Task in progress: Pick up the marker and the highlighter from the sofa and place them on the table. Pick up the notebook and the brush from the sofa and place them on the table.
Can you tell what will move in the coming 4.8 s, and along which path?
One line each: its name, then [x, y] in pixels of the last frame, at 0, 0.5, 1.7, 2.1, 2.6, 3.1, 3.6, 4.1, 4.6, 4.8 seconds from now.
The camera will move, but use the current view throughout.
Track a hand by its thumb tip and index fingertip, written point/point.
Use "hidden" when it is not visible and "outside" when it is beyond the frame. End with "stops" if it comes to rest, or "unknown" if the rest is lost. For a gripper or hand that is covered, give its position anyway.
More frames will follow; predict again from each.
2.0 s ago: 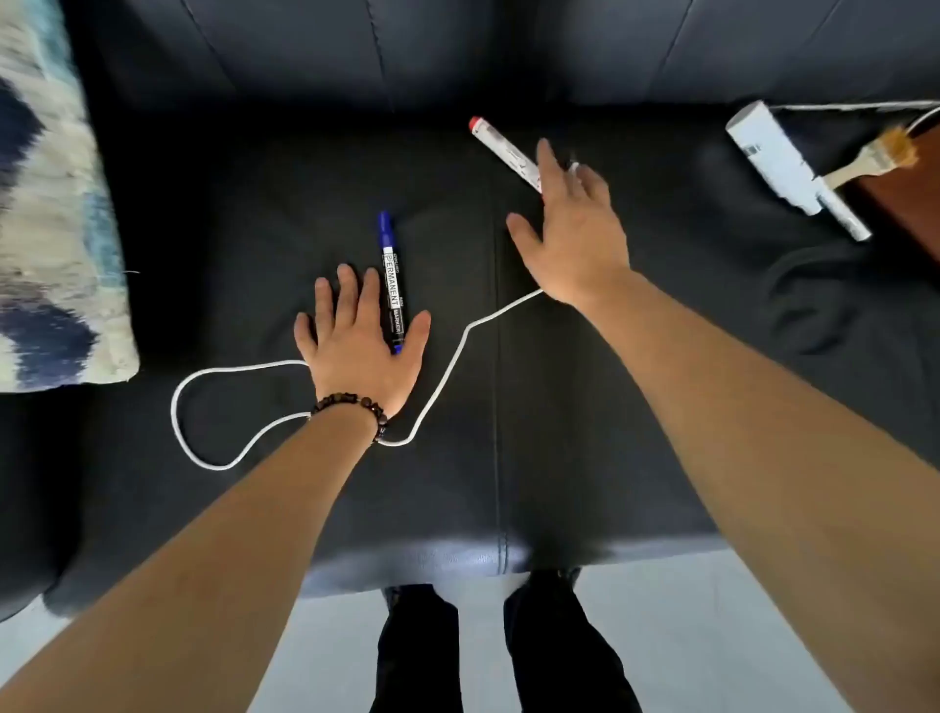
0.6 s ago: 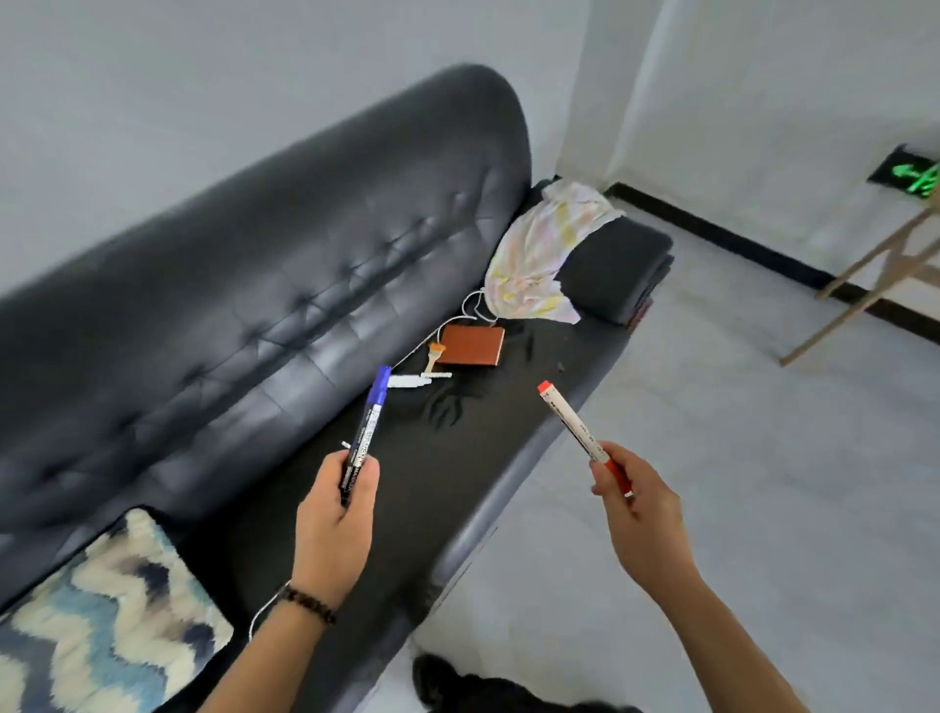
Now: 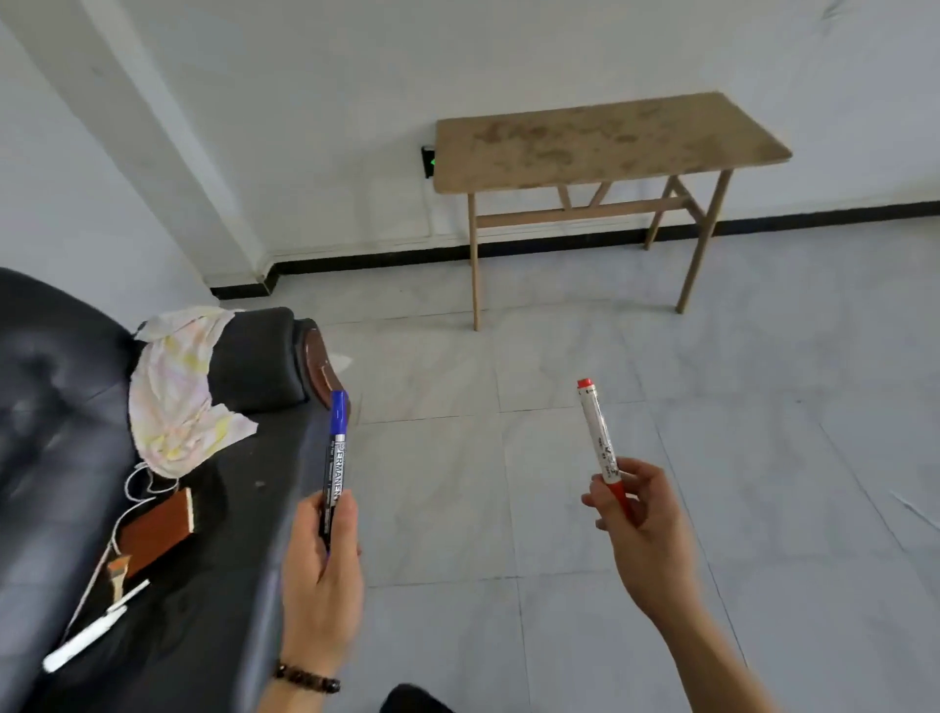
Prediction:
blue-capped black marker: [335, 468] [569, 268] [672, 86] [673, 81] [658, 127] [658, 136] stops
white marker with red cap: [604, 448] [750, 277] [774, 66] [756, 49] [717, 90] [687, 102] stops
left hand: [349, 502]/[358, 511] [593, 252]/[596, 265] [708, 44]/[706, 57] [697, 45]/[702, 50] [685, 94]/[683, 95] [687, 102]/[677, 105] [681, 91]/[669, 98] [700, 64]/[690, 67] [734, 59]/[712, 64] [747, 80]/[725, 83]
right hand: [599, 485]/[609, 470] [740, 301]/[751, 294] [772, 75]/[777, 71] [755, 55]/[759, 49] [723, 86]/[724, 91] [701, 93]/[699, 100] [717, 84]/[712, 88] [771, 72]/[768, 72] [777, 59]/[766, 65] [758, 73]/[744, 79]

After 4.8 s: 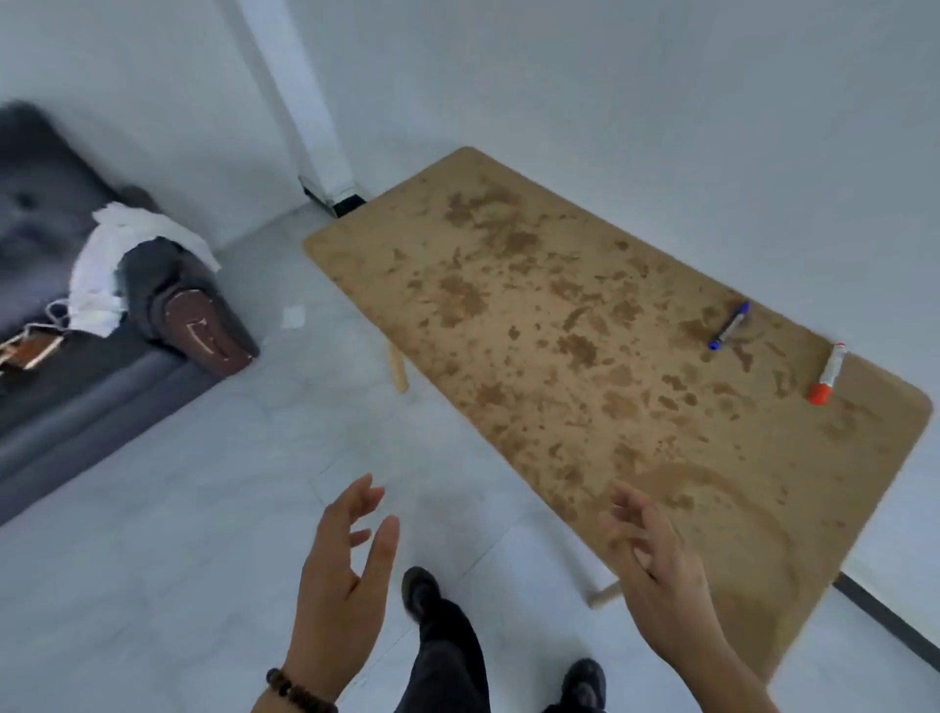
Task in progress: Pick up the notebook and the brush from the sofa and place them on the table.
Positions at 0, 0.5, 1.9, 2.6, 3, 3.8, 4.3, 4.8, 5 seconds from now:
wooden paintbrush with orange bristles: hidden [3, 355] [3, 355] [3, 355] [3, 355] [20, 362] outside outside outside
brown notebook: [34, 348] [34, 348] [34, 348] [34, 348] [34, 348] [28, 348] outside outside outside
left hand: [390, 526]/[377, 479] outside outside outside outside [8, 368]/[10, 368] outside outside outside
right hand: [607, 519]/[609, 492] [99, 555]/[114, 513] outside outside [1, 312]/[11, 309] [25, 352]/[52, 349] outside outside outside

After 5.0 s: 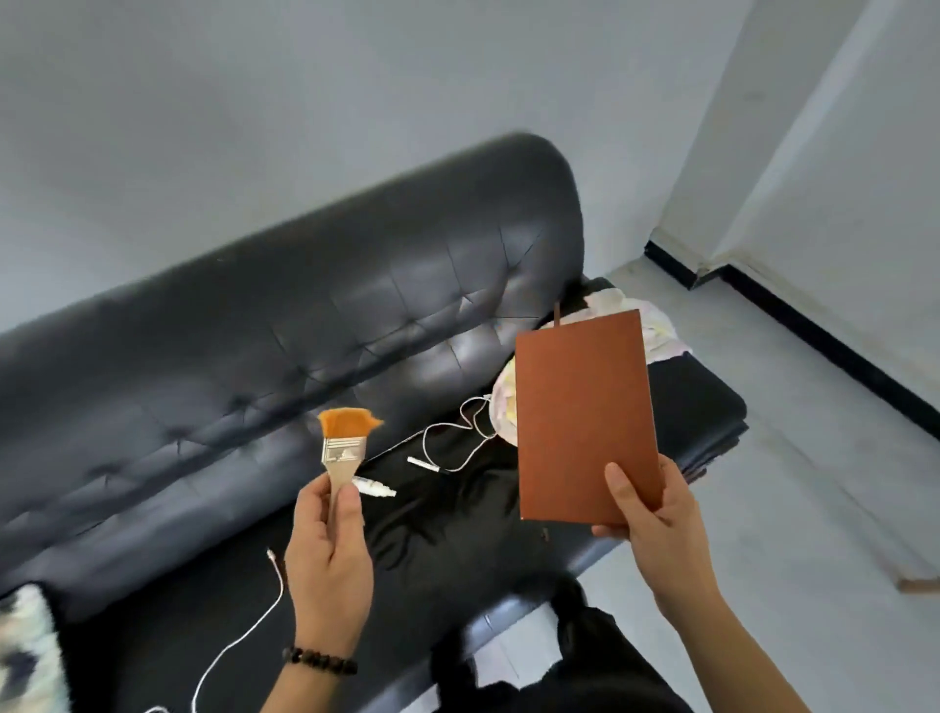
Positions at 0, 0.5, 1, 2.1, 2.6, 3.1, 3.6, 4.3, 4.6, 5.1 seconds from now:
wooden paintbrush with orange bristles: [342, 460] [741, 570] outside hidden hidden outside outside outside stops
brown notebook: [587, 419] outside hidden hidden hidden hidden outside outside outside outside
left hand: [346, 487]/[352, 478] [724, 606]/[720, 604] unknown
right hand: [613, 467]/[623, 451] outside unknown

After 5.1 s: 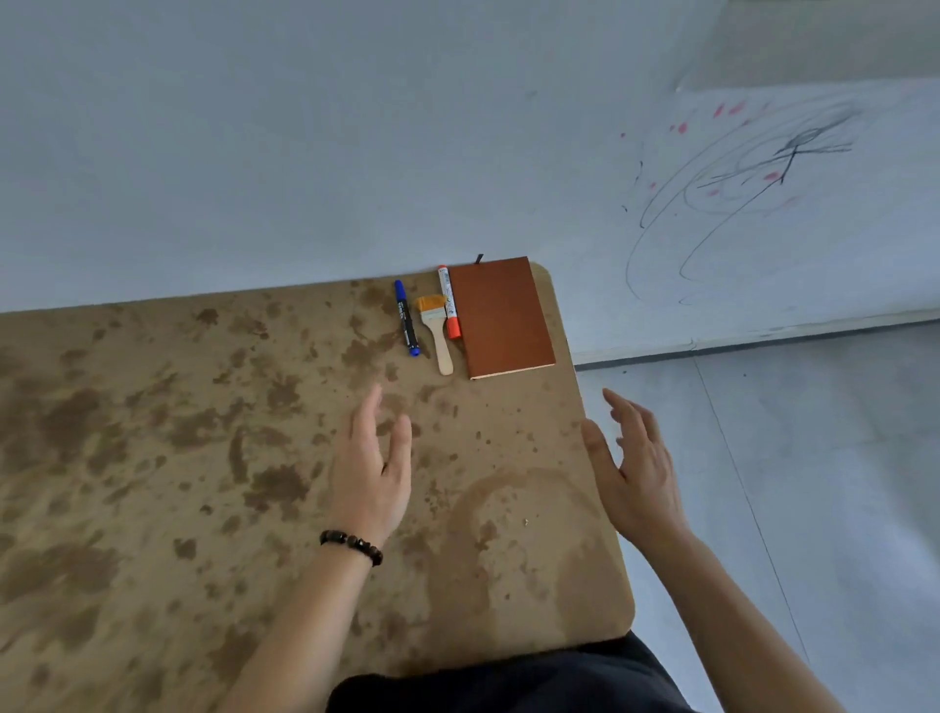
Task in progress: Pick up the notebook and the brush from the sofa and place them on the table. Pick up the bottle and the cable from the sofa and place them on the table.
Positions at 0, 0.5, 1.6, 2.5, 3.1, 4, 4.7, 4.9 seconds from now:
left hand: [404, 414]/[377, 380] outside unknown
right hand: [590, 425]/[604, 391] [580, 677]/[563, 595] unknown

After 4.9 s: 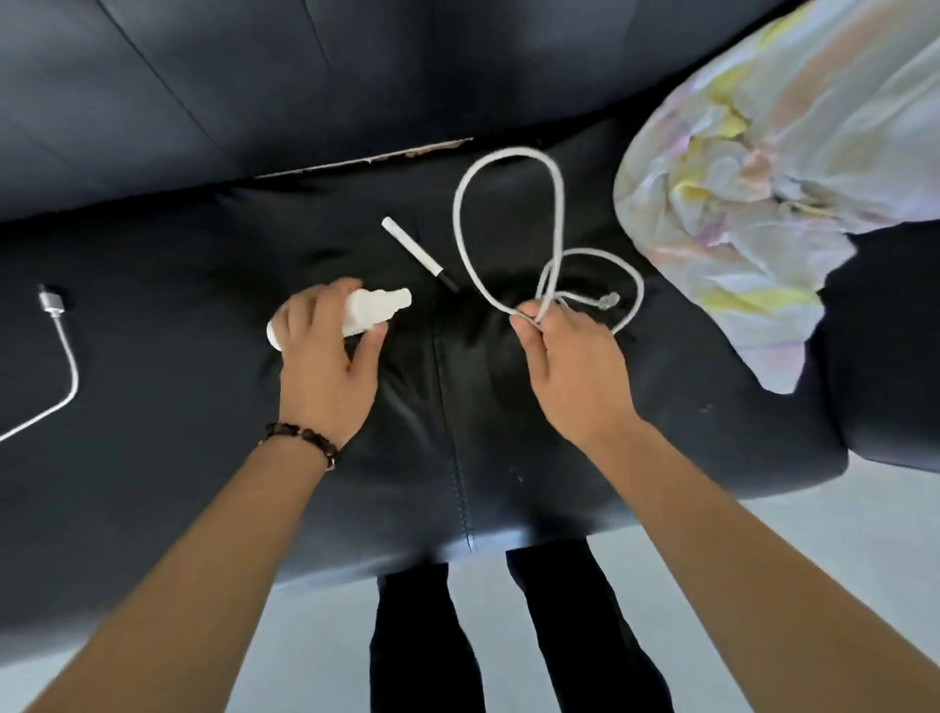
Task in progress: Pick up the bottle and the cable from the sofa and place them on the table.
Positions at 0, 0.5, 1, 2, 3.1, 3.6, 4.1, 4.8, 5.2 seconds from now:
white spray bottle: [341, 315] hidden hidden hidden hidden outside outside outside outside
looped white cable: [543, 257] hidden hidden hidden hidden outside outside outside outside

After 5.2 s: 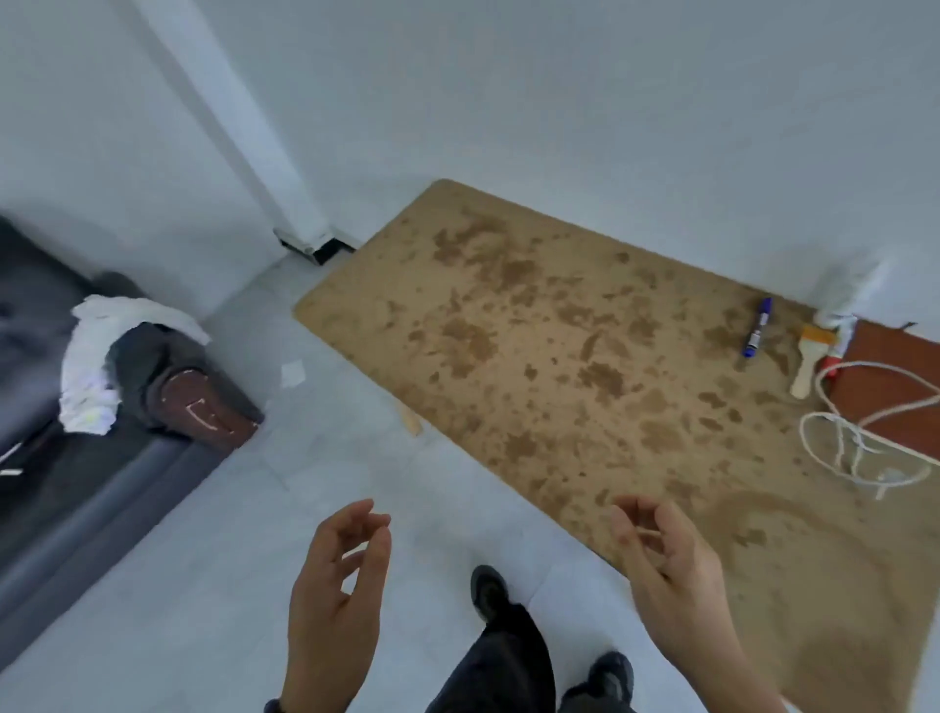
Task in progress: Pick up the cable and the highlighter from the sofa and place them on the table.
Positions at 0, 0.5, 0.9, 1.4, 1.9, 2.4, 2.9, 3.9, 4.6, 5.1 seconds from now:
slim white pen with black cap: [10, 472] [10, 472] [10, 472] [10, 472] [10, 472] [10, 472] [10, 472] outside outside outside
left hand: [383, 536]/[381, 508] outside outside outside outside outside outside outside outside outside
right hand: [613, 518]/[610, 514] [155, 674]/[138, 649] outside outside outside outside outside outside outside outside

